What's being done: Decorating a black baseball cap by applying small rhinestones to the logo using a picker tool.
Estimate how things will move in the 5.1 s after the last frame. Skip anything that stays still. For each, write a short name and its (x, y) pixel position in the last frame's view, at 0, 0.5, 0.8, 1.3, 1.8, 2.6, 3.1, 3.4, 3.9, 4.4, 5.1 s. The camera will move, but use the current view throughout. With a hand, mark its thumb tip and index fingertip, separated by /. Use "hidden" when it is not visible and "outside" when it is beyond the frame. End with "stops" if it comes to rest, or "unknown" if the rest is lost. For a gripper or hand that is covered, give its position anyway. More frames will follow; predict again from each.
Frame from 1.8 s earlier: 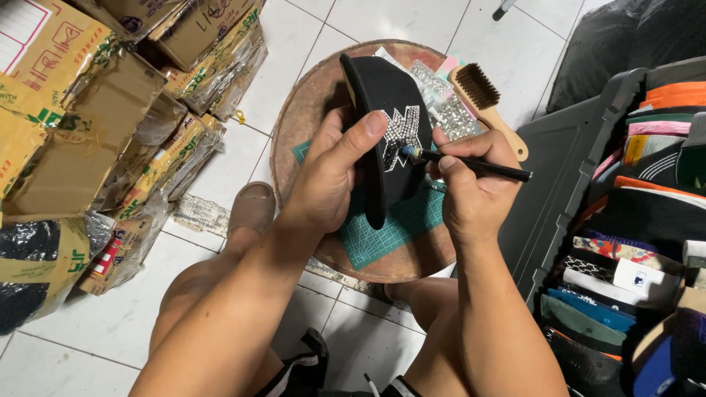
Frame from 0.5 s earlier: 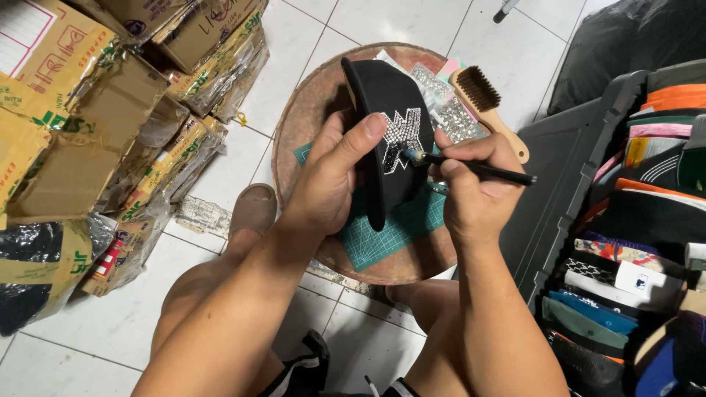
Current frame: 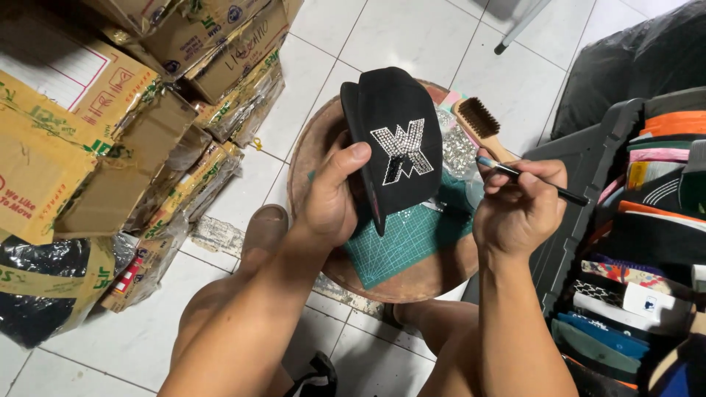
black baseball cap with rhinestone logo: (395, 141) (392, 141) (394, 156) stops
black rhinestone picker pen with blue tip: (533, 182) (527, 182) (510, 183) (466, 188) (465, 188) (464, 186) (463, 186) (464, 187) (471, 185) (462, 190) (470, 186)
left hand: (372, 147)/(384, 113) (368, 145)/(380, 117) (366, 136)/(382, 123) (384, 147)/(384, 128) (388, 147)/(386, 125) stops
right hand: (528, 178)/(523, 173) (519, 178)/(518, 170) (496, 176)/(501, 167) (443, 180)/(449, 177) (442, 179)/(447, 178) (442, 176)/(447, 176) (440, 177)/(445, 177) (442, 177)/(447, 179) (451, 177)/(455, 175) (440, 179)/(444, 178) (449, 176)/(451, 175)

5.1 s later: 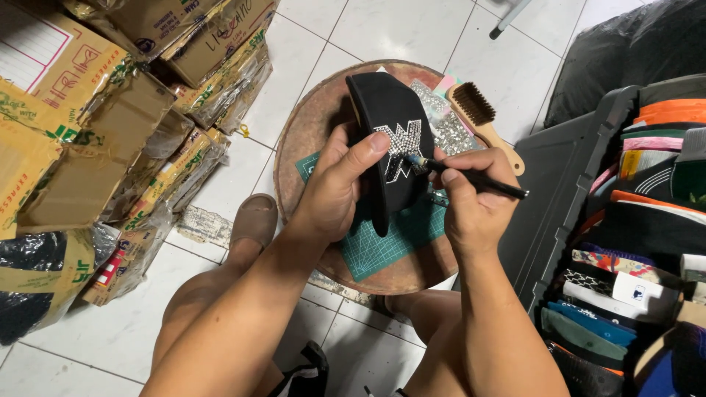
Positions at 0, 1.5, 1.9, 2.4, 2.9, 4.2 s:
black baseball cap with rhinestone logo: (393, 143) (324, 98) (323, 98) (315, 97) (316, 100) (359, 125)
black rhinestone picker pen with blue tip: (468, 176) (491, 167) (456, 173) (437, 192) (433, 194) (471, 172)
left hand: (386, 135)/(383, 116) (272, 84)/(304, 53) (263, 81)/(304, 51) (249, 78)/(296, 50) (254, 81)/(297, 53) (322, 111)/(342, 91)
right hand: (447, 166)/(449, 165) (467, 170)/(467, 162) (446, 175)/(446, 173) (427, 191)/(420, 193) (424, 193)/(419, 195) (490, 169)/(477, 169)

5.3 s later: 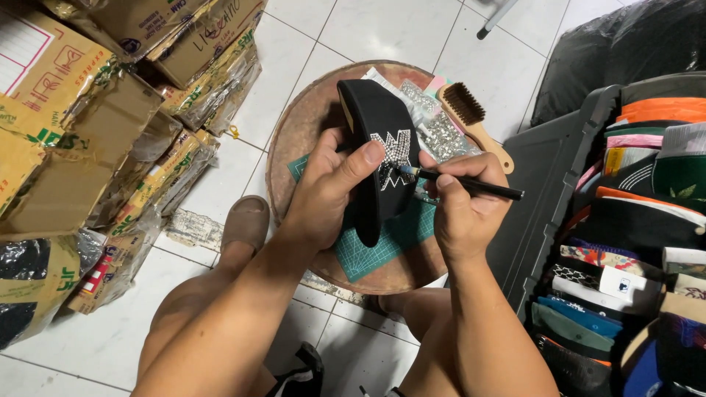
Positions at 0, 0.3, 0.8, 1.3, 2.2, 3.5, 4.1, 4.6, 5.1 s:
black baseball cap with rhinestone logo: (383, 152) (382, 152) (382, 153) (382, 153) (376, 141) (307, 104) (315, 106) (366, 136) (384, 146)
black rhinestone picker pen with blue tip: (461, 182) (457, 185) (452, 186) (456, 184) (522, 177) (423, 196) (422, 196) (487, 179) (468, 181)
left hand: (381, 140)/(373, 127) (384, 141)/(374, 128) (386, 142)/(376, 129) (386, 141)/(375, 129) (362, 146)/(365, 115) (261, 84)/(297, 67) (277, 90)/(309, 69) (353, 140)/(354, 109) (384, 153)/(375, 117)
right hand: (440, 171)/(444, 173) (436, 172)/(439, 174) (434, 171)/(435, 173) (436, 170)/(439, 172) (511, 168)/(509, 165) (412, 196)/(407, 198) (412, 196)/(406, 197) (475, 175)/(477, 173) (443, 171)/(453, 173)

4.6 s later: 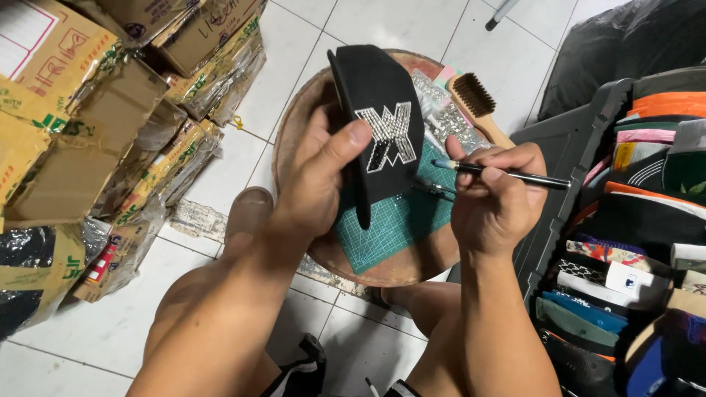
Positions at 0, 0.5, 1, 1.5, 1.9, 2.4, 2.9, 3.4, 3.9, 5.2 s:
black baseball cap with rhinestone logo: (379, 128) (397, 138) (398, 137) (398, 136) (398, 136) (398, 136) (398, 135) (398, 136) (390, 124) (347, 91)
black rhinestone picker pen with blue tip: (501, 173) (480, 175) (475, 174) (473, 175) (475, 176) (477, 177) (474, 176) (476, 176) (539, 170) (429, 189)
left hand: (367, 131)/(366, 100) (398, 145)/(388, 108) (404, 153)/(392, 116) (408, 156)/(394, 118) (405, 159)/(394, 117) (406, 160)/(393, 116) (404, 158)/(392, 114) (402, 159)/(393, 114) (377, 146)/(376, 100) (327, 98)/(326, 47)
right hand: (489, 169)/(490, 167) (455, 164)/(465, 167) (452, 162)/(460, 166) (450, 161)/(458, 165) (452, 164)/(461, 168) (454, 163)/(463, 167) (453, 163)/(460, 168) (455, 162)/(462, 166) (527, 159)/(530, 152) (418, 189)/(413, 190)

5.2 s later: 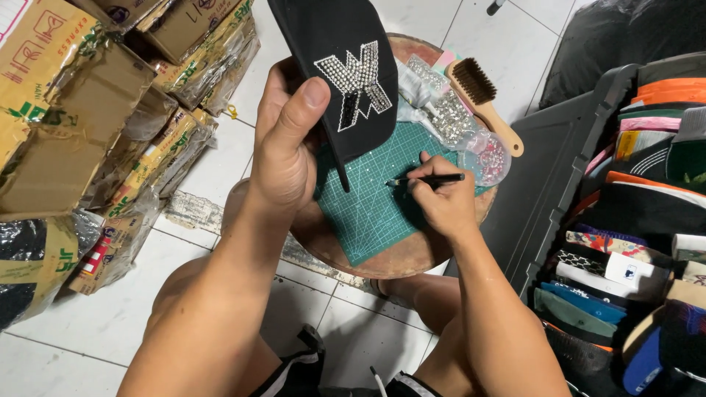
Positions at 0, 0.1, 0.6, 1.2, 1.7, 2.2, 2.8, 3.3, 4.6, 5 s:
black baseball cap with rhinestone logo: (342, 77) (342, 76) (349, 81) (389, 109) (409, 120) (412, 116) (413, 115) (412, 116) (413, 121) (410, 124)
black rhinestone picker pen with blue tip: (428, 180) (425, 180) (423, 181) (512, 168) (497, 174) (491, 179) (488, 179) (491, 181) (511, 176) (497, 180)
left hand: (320, 85)/(319, 30) (320, 85)/(318, 27) (328, 91)/(331, 41) (371, 121)/(375, 78) (405, 145)/(399, 92) (416, 153)/(405, 95) (417, 153)/(405, 95) (414, 152)/(405, 93) (407, 146)/(405, 97) (404, 144)/(402, 99)
right hand: (417, 180)/(411, 181) (414, 180)/(409, 182) (411, 180)/(407, 184) (498, 165)/(500, 163) (471, 163)/(478, 162) (463, 164)/(471, 163) (461, 163)/(466, 163) (464, 163)/(468, 163) (490, 162)/(494, 162) (472, 163)/(477, 165)

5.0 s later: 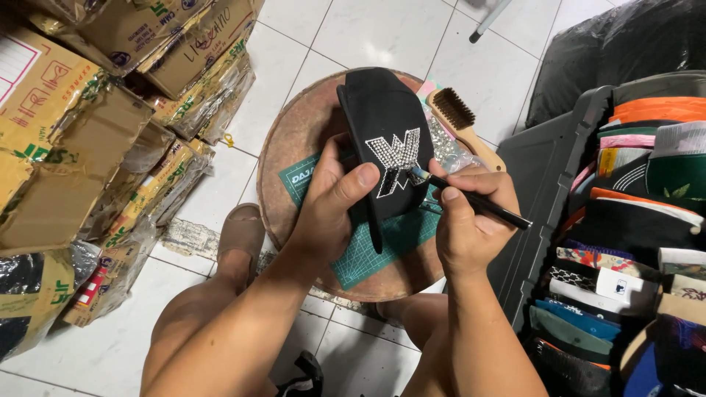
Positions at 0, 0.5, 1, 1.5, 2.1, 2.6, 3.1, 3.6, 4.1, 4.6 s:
black baseball cap with rhinestone logo: (385, 150) (392, 143) (393, 143) (389, 143) (389, 143) (388, 143) (388, 143) (389, 143) (378, 135) (359, 119)
black rhinestone picker pen with blue tip: (472, 198) (492, 206) (470, 210) (460, 209) (463, 208) (461, 207) (460, 206) (477, 198) (603, 198) (574, 182)
left hand: (378, 169)/(378, 127) (368, 183)/(378, 115) (380, 183)/(384, 123) (386, 184)/(381, 121) (388, 184)/(381, 124) (388, 183)/(383, 124) (393, 184)/(383, 125) (386, 180)/(380, 123) (346, 168)/(365, 110) (315, 151)/(342, 107)
right hand: (448, 183)/(453, 185) (470, 195)/(476, 191) (443, 195)/(449, 190) (434, 196)/(438, 190) (438, 193)/(443, 187) (433, 194)/(438, 187) (430, 190)/(436, 186) (455, 183)/(462, 183) (595, 185)/(620, 191) (565, 162)/(548, 155)

